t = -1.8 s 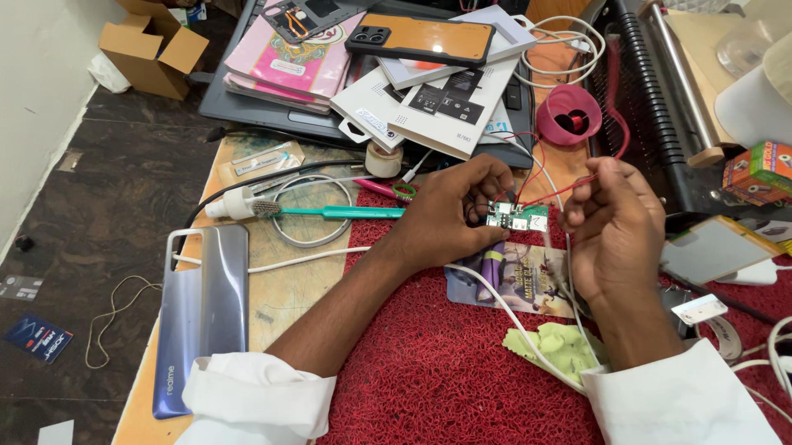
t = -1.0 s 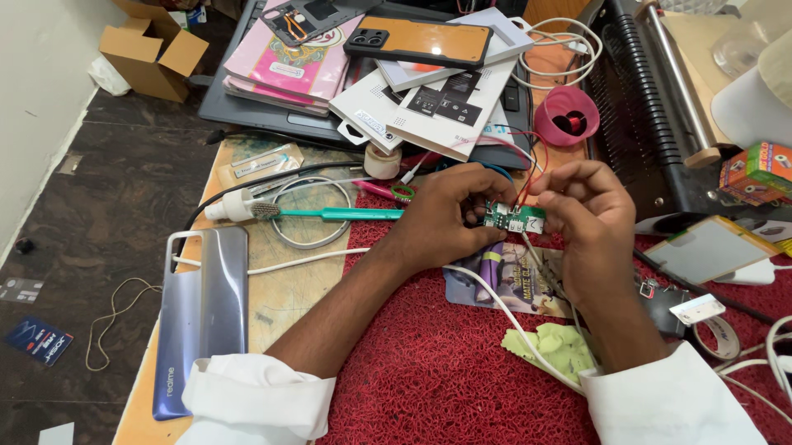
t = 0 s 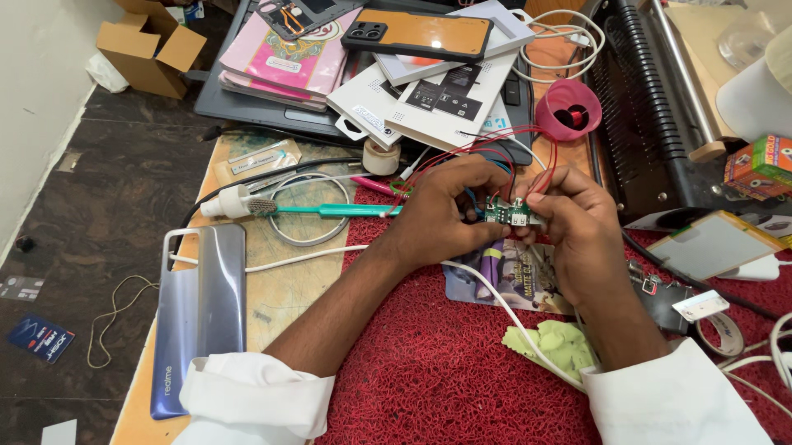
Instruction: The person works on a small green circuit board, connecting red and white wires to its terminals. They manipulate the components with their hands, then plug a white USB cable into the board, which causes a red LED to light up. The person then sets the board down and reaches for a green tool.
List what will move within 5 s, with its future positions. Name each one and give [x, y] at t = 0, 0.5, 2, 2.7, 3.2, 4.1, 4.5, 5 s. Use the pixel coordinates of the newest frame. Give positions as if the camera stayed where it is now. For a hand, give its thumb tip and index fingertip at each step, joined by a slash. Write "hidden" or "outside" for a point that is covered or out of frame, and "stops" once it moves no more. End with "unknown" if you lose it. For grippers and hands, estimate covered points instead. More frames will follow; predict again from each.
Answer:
green circuit board with red wires: [510, 214] [509, 214] [518, 197] [536, 202] [538, 202] [523, 177] [522, 177] [496, 167]
white USB cable: [544, 267] [544, 267] [544, 267] [544, 267] [544, 267] [544, 267] [544, 267] [533, 254]
left hand: [505, 235]/[505, 194] [509, 239]/[504, 196] [496, 213]/[491, 174] [507, 215]/[510, 180] [511, 214]/[505, 195] [507, 213]/[502, 200] [511, 218]/[503, 178] [489, 201]/[496, 140]
right hand: [536, 197]/[536, 193] [536, 197]/[536, 191] [545, 186]/[552, 177] [556, 187]/[562, 176] [573, 180]/[565, 179] [545, 184]/[526, 167] [540, 186]/[523, 168] [518, 215]/[516, 203]

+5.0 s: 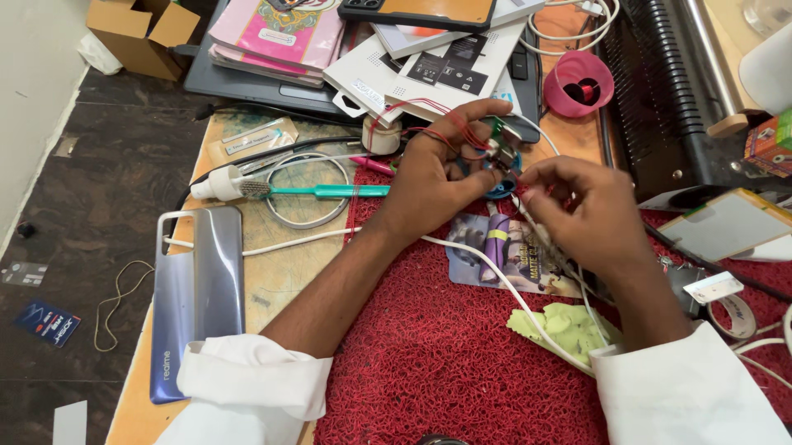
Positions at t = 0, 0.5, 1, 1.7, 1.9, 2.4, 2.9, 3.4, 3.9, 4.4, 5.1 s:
green circuit board with red wires: [504, 143] [496, 134] [506, 140] [513, 151] [516, 153] [518, 158] [518, 161] [518, 192] [517, 198] [513, 208] [513, 207]
white USB cable: [542, 235] [549, 241] [586, 267] [587, 277] [586, 276] [588, 277] [587, 281] [585, 270] [583, 263] [582, 264] [584, 271]
left hand: [495, 180]/[503, 114] [498, 165]/[500, 137] [501, 171]/[500, 135] [506, 181]/[498, 164] [509, 181]/[506, 166] [499, 178]/[502, 171] [500, 180]/[504, 176] [496, 188]/[519, 176] [509, 194]/[521, 154] [509, 218]/[525, 175] [511, 216]/[527, 174]
right hand: [526, 195]/[524, 182] [525, 220]/[529, 197] [538, 192]/[531, 181] [535, 193]/[530, 182] [533, 194]/[526, 186] [534, 198]/[526, 188] [531, 200]/[525, 193] [543, 191]/[548, 177] [547, 194]/[554, 172] [537, 203]/[543, 178] [531, 194]/[530, 175]

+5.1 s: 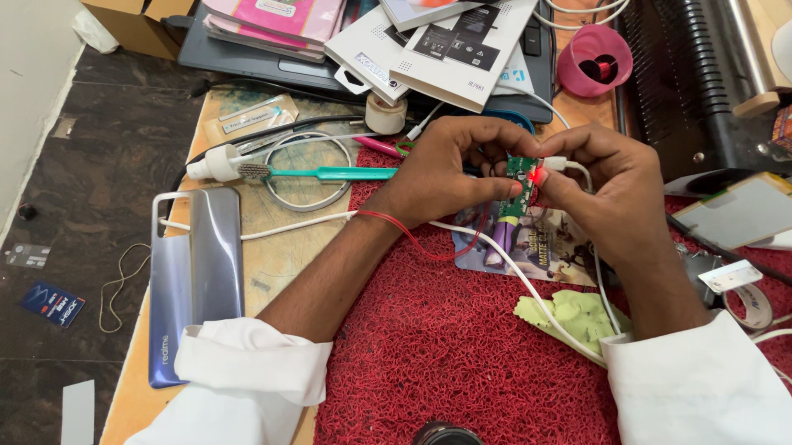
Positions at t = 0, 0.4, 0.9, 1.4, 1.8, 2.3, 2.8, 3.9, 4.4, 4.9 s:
green circuit board with red wires: [520, 187] [519, 185] [518, 185] [518, 181] [517, 180] [516, 178] [515, 179] [513, 180] [527, 199] [527, 231]
left hand: [518, 196]/[535, 152] [517, 194]/[534, 153] [518, 193]/[531, 152] [510, 167]/[529, 142] [510, 164]/[527, 139] [511, 163]/[528, 141] [508, 163]/[526, 140] [505, 165]/[522, 136] [519, 182]/[539, 123] [508, 217]/[541, 138]
right hand: [539, 173]/[538, 152] [537, 173]/[538, 152] [538, 171]/[540, 153] [543, 170]/[541, 147] [539, 168]/[540, 147] [540, 168]/[538, 145] [539, 169]/[536, 146] [539, 169]/[540, 148] [574, 177]/[549, 166] [573, 204]/[548, 192]

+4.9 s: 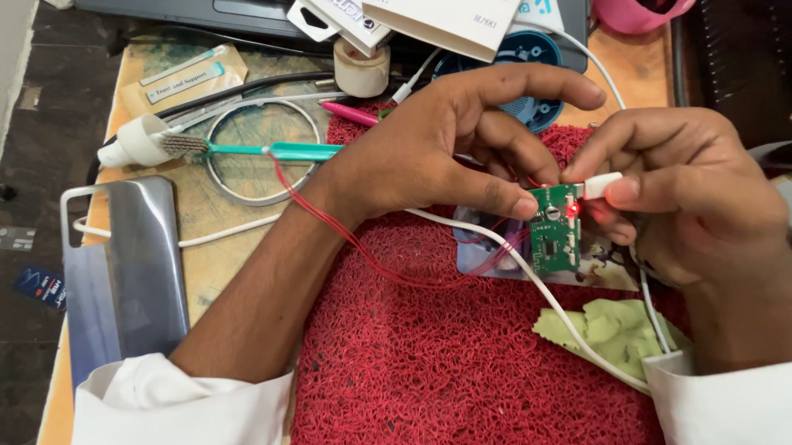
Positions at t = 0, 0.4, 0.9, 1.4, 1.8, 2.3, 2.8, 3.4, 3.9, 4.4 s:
green circuit board with red wires: [554, 229] [551, 237] [554, 233] [554, 229] [554, 220] [557, 217] [558, 215] [558, 213] [560, 209] [549, 201]
white USB cable: [642, 274] [637, 284] [645, 291] [645, 289] [644, 285] [642, 283] [641, 283] [642, 284] [649, 281] [645, 265]
left hand: [530, 213]/[577, 99] [528, 219]/[586, 106] [535, 215]/[583, 113] [533, 209]/[589, 111] [532, 196]/[585, 114] [531, 194]/[583, 114] [536, 191]/[584, 112] [536, 190]/[586, 109] [539, 185]/[580, 107] [527, 177]/[568, 101]
right hand: [619, 191]/[583, 173] [612, 199]/[577, 180] [612, 192]/[581, 168] [616, 190]/[579, 166] [613, 178]/[577, 157] [619, 175]/[582, 154] [626, 171]/[582, 152] [633, 171]/[584, 150] [630, 169]/[588, 150] [610, 162]/[574, 146]

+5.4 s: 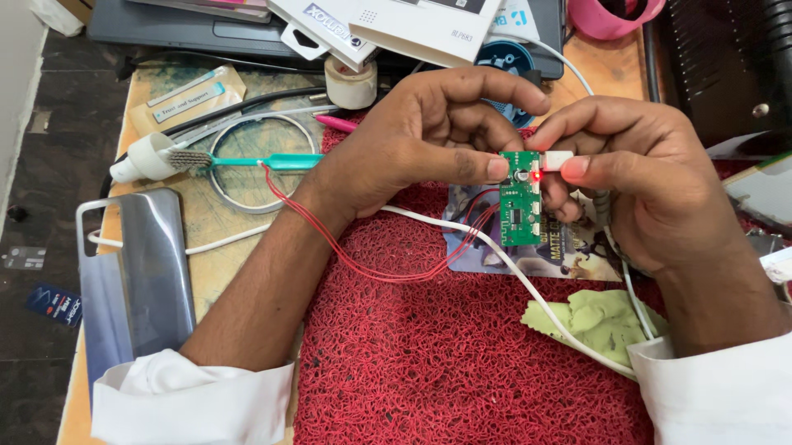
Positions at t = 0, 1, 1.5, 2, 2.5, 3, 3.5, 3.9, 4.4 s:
green circuit board with red wires: [520, 198] [517, 198] [517, 197] [518, 196] [515, 189] [545, 205] [522, 202] [499, 195] [471, 168]
white USB cable: [619, 257] [617, 254] [618, 255] [616, 242] [624, 269] [644, 275] [617, 272] [613, 270] [568, 232]
left hand: [498, 174]/[539, 103] [498, 172]/[532, 111] [498, 170]/[531, 114] [501, 171]/[534, 115] [500, 162]/[532, 115] [524, 178]/[558, 137] [501, 164]/[533, 130] [488, 146]/[526, 119] [478, 113]/[502, 100]
right hand: [577, 170]/[544, 142] [570, 167]/[539, 143] [566, 164]/[539, 142] [554, 132]/[535, 141] [550, 128]/[542, 137] [570, 138]/[563, 137] [548, 144]/[542, 149] [541, 140]/[536, 140] [544, 116]/[537, 106]

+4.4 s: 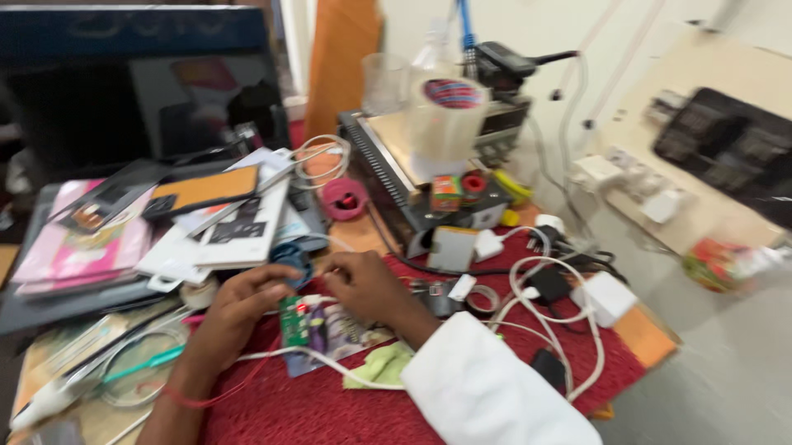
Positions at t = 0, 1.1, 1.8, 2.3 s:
white USB cable: [365, 334] hidden hidden [383, 324]
right hand: [325, 278]/[323, 273] [317, 284]/[323, 289] [330, 291]/[338, 289] [455, 296]/[453, 263]

